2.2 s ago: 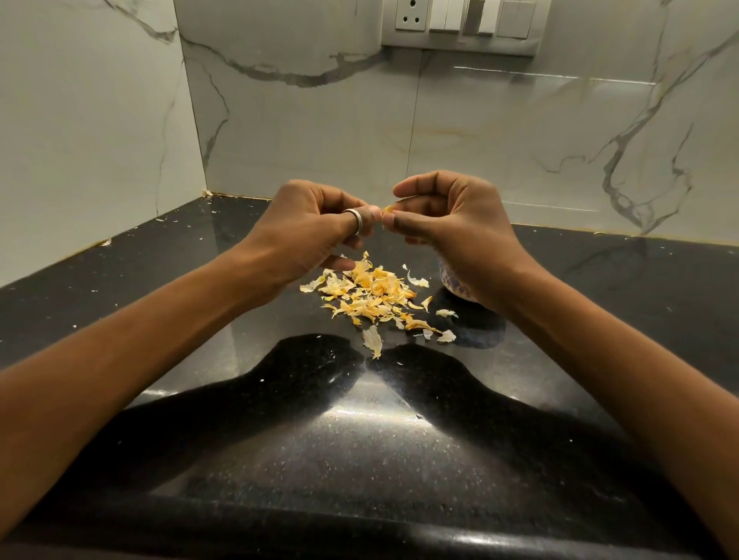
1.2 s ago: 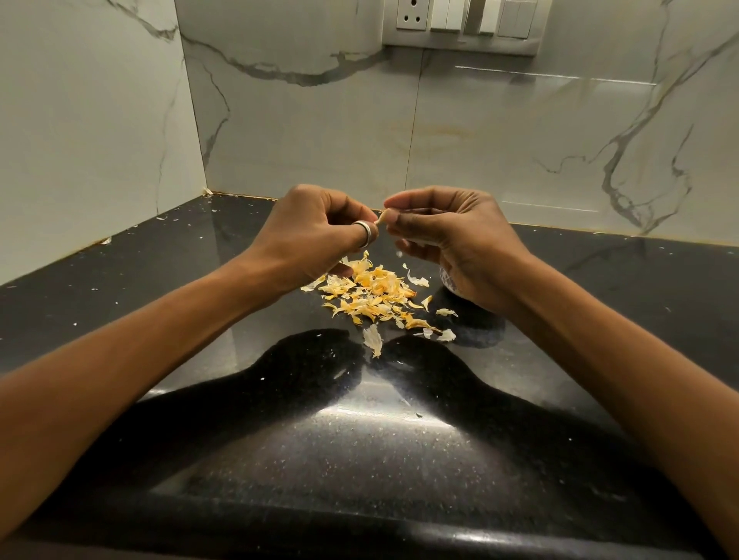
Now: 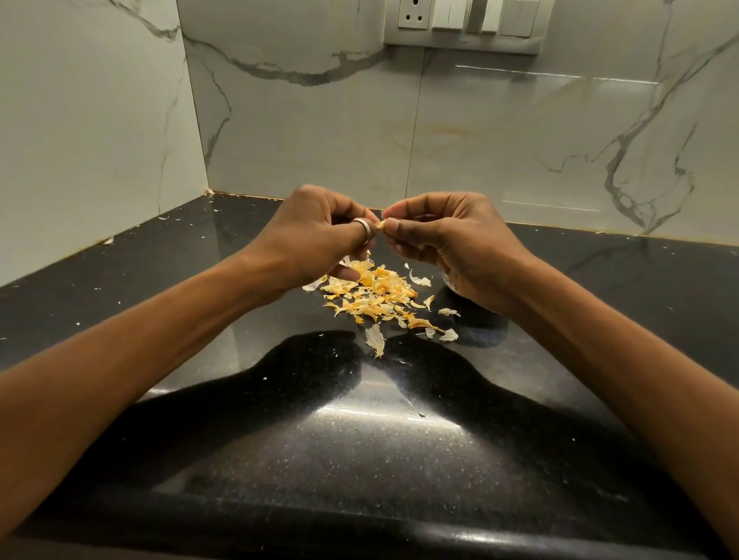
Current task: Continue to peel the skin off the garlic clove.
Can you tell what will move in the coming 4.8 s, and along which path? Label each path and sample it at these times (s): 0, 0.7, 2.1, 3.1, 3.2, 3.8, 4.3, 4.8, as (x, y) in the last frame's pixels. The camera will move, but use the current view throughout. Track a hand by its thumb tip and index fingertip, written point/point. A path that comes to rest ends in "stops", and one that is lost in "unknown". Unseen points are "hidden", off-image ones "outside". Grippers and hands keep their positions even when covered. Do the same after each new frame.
small garlic clove: (380, 225) (377, 223) (384, 229) (380, 230) (381, 229) (384, 226) (395, 219) (401, 216)
left hand: (369, 226)/(377, 231) (366, 222)/(373, 225) (385, 230)/(383, 222) (369, 226)/(379, 234) (366, 226)/(379, 233) (366, 225)/(379, 232) (360, 224)/(375, 230) (379, 228)/(372, 239)
right hand: (394, 230)/(388, 225) (390, 225)/(379, 226) (400, 241)/(388, 227) (392, 243)/(386, 226) (393, 242)/(385, 225) (398, 236)/(384, 220) (402, 231)/(396, 223) (405, 227)/(403, 214)

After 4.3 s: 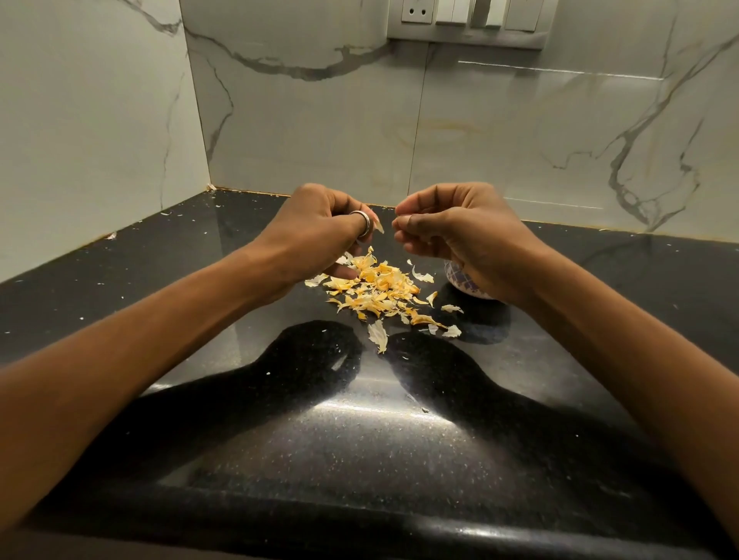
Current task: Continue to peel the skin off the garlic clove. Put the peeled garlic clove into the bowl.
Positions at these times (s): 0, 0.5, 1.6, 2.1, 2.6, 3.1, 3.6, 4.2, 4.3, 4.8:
small garlic clove: (398, 215) (404, 212) (450, 217) hidden hidden hidden hidden hidden hidden hidden
left hand: (363, 220)/(378, 226) (382, 224)/(376, 235) (360, 239)/(376, 237) (362, 233)/(372, 238) (364, 247)/(361, 243) (347, 236)/(343, 240) (335, 229)/(335, 233) (332, 231)/(349, 237) (328, 231)/(347, 236) (330, 226)/(350, 230)
right hand: (405, 227)/(400, 219) (408, 223)/(406, 210) (464, 208)/(445, 208) (465, 231)/(457, 229) (434, 223)/(417, 219) (391, 262)/(369, 253) (380, 271)/(369, 259) (401, 247)/(390, 240) (403, 248)/(390, 242) (404, 248)/(387, 235)

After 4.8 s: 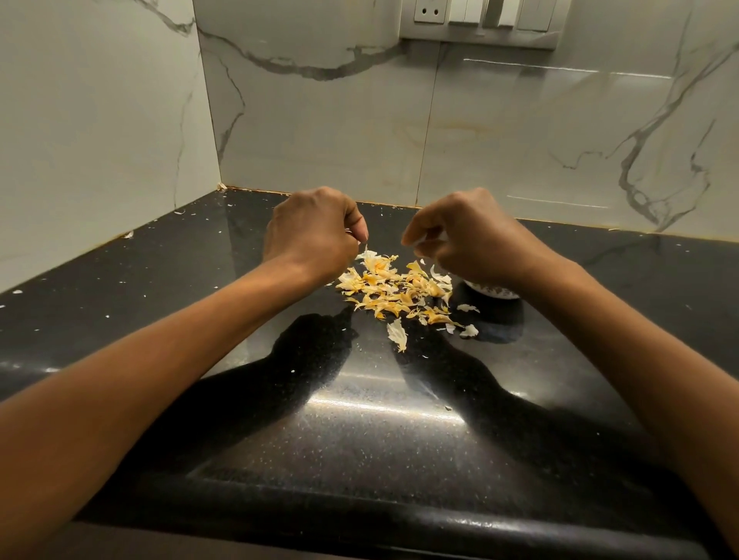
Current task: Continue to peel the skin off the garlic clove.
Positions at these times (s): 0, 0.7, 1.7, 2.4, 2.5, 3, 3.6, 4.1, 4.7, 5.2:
small garlic clove: hidden hidden hidden (426, 319) (421, 311) (412, 259) (408, 247) (407, 242) (399, 236) (399, 232)
left hand: (347, 226)/(368, 231) (349, 231)/(369, 236) (350, 232)/(372, 240) (346, 233)/(371, 238) (349, 236)/(373, 240) (418, 271)/(412, 273) (408, 261)/(406, 260) (399, 251)/(394, 251) (395, 253)/(395, 240) (395, 251)/(396, 235)
right hand: (420, 248)/(403, 235) (410, 276)/(400, 273) (399, 289)/(385, 280) (427, 320)/(417, 317) (424, 310)/(416, 307) (417, 271)/(415, 264) (409, 250)/(409, 253) (410, 244)/(413, 250) (417, 249)/(412, 251) (402, 248)/(406, 257)

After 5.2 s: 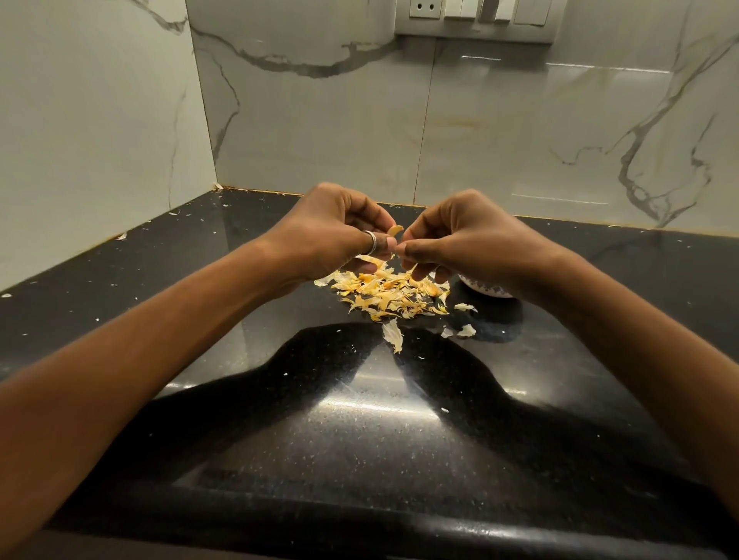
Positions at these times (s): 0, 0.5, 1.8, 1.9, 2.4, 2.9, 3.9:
small garlic clove: (395, 231) (392, 227) (394, 243) (394, 243) (390, 243) (397, 228) (390, 248)
left hand: (391, 250)/(391, 234) (387, 247)/(388, 231) (393, 246)/(398, 267) (391, 249)/(399, 267) (389, 255)/(401, 269) (393, 234)/(403, 249) (381, 251)/(391, 264)
right hand: (398, 247)/(402, 256) (419, 253)/(409, 251) (397, 243)/(408, 251) (398, 240)/(412, 252) (397, 234)/(395, 242) (407, 231)/(397, 233) (404, 248)/(398, 247)

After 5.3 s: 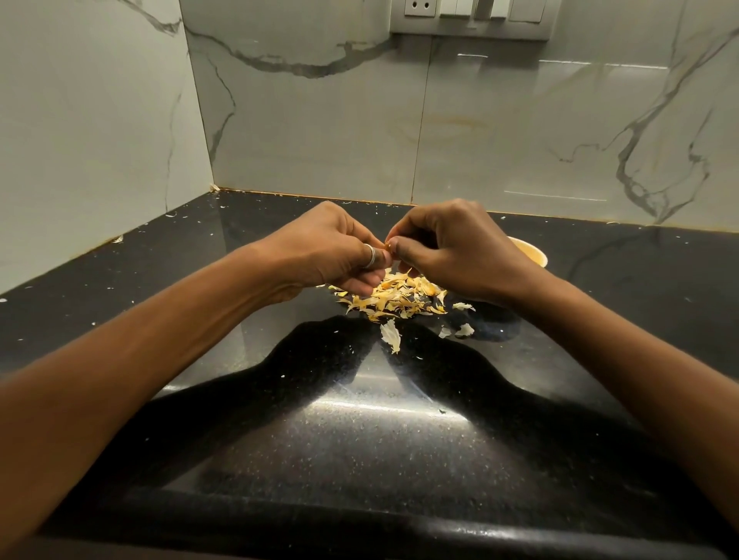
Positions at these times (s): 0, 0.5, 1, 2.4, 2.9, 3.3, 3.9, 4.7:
small garlic clove: (387, 247) (384, 247) (387, 244) (398, 226) (389, 210) (384, 214) (387, 220) (392, 219)
left hand: (386, 258)/(388, 267) (378, 259)/(381, 264) (383, 259)/(385, 264) (397, 243)/(392, 206) (390, 230)/(387, 204) (383, 234)/(381, 211) (387, 241)/(383, 215) (385, 223)/(389, 222)
right hand: (396, 241)/(390, 246) (397, 243)/(386, 248) (395, 239)/(385, 249) (407, 221)/(394, 240) (415, 227)/(403, 240) (418, 221)/(405, 243) (413, 233)/(403, 227) (398, 227)/(396, 226)

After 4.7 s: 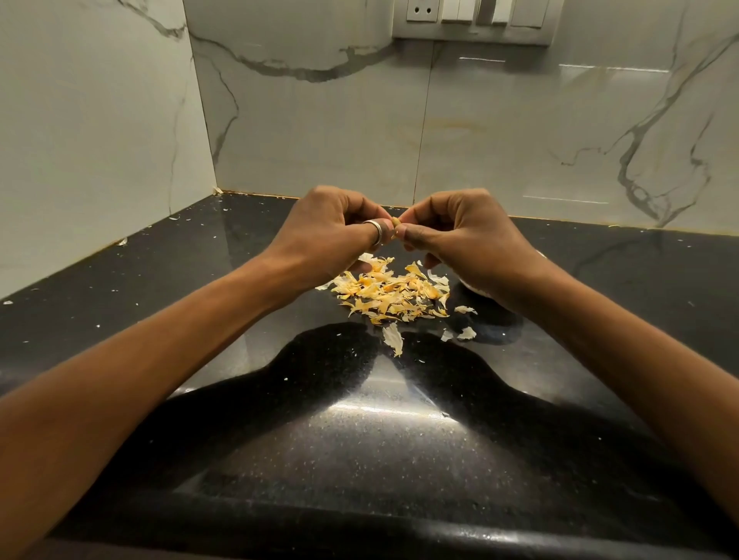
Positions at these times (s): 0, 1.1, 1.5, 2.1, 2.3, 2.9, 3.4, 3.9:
left hand: (388, 226)/(391, 226) (376, 227)/(386, 243) (366, 216)/(373, 239) (389, 232)/(386, 233) (388, 231)/(379, 235) (380, 226)/(389, 239) (381, 227)/(391, 242) (384, 227)/(388, 236)

